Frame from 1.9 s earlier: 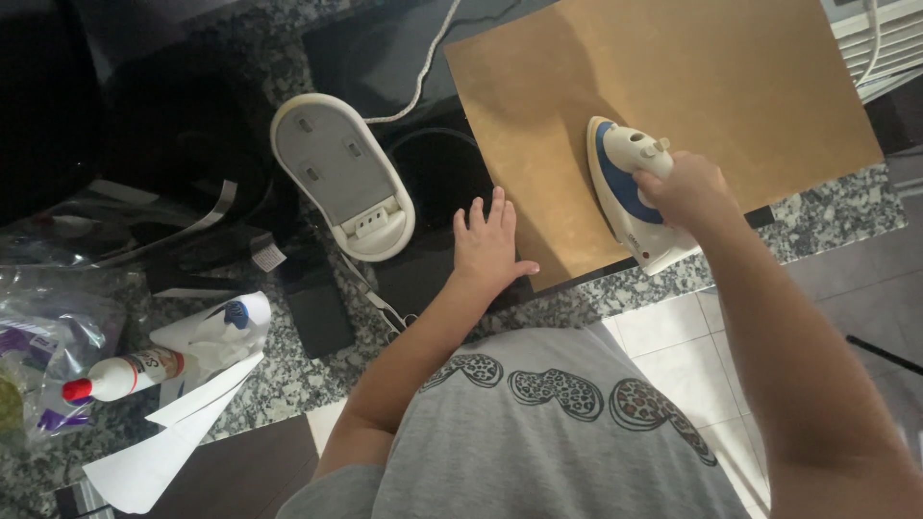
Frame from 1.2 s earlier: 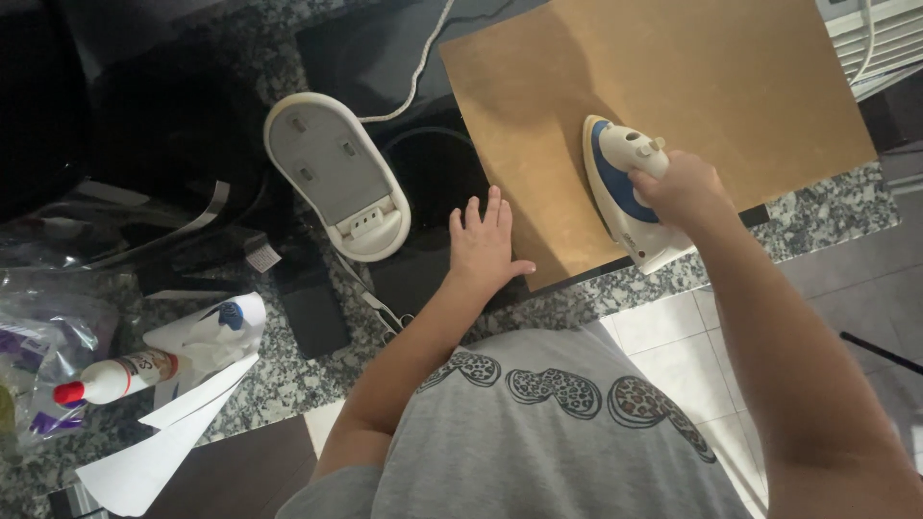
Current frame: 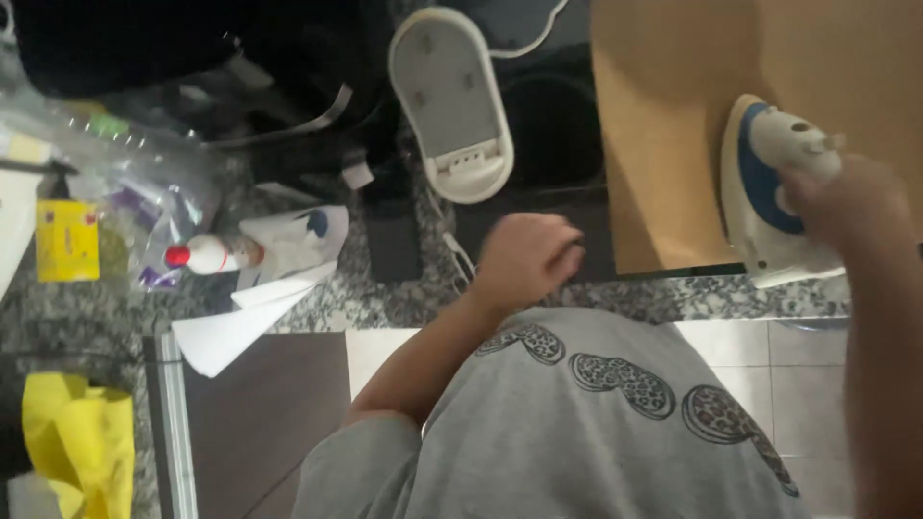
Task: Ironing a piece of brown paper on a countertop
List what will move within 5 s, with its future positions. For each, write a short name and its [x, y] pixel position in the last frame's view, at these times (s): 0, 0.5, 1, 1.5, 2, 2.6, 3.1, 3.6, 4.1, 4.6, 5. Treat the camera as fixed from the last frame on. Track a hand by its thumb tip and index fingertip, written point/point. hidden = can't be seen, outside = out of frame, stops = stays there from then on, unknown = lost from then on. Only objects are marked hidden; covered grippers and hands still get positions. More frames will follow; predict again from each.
left hand: [576, 250]/[572, 246] [411, 233]/[361, 202] [417, 210]/[363, 187] [415, 214]/[361, 190] [412, 220]/[353, 189] [594, 262]/[604, 209] [598, 260]/[603, 213] [605, 261]/[609, 216] stops

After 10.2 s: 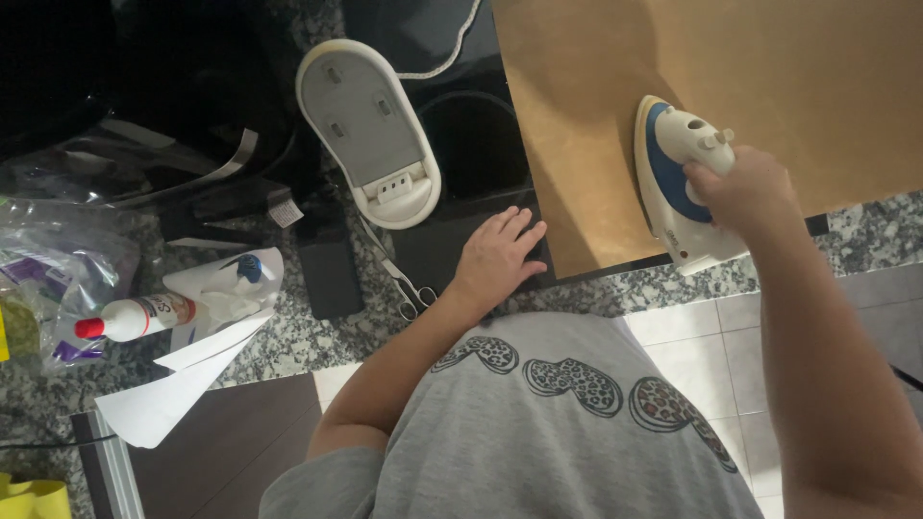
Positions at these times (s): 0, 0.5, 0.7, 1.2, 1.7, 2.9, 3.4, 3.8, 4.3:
left hand: [540, 269]/[541, 225] [539, 269]/[541, 226] [540, 269]/[541, 226] [540, 269]/[541, 225] [539, 269]/[540, 226] [539, 269]/[540, 226] [550, 268]/[541, 224] [561, 272]/[539, 230] [557, 274]/[539, 235]

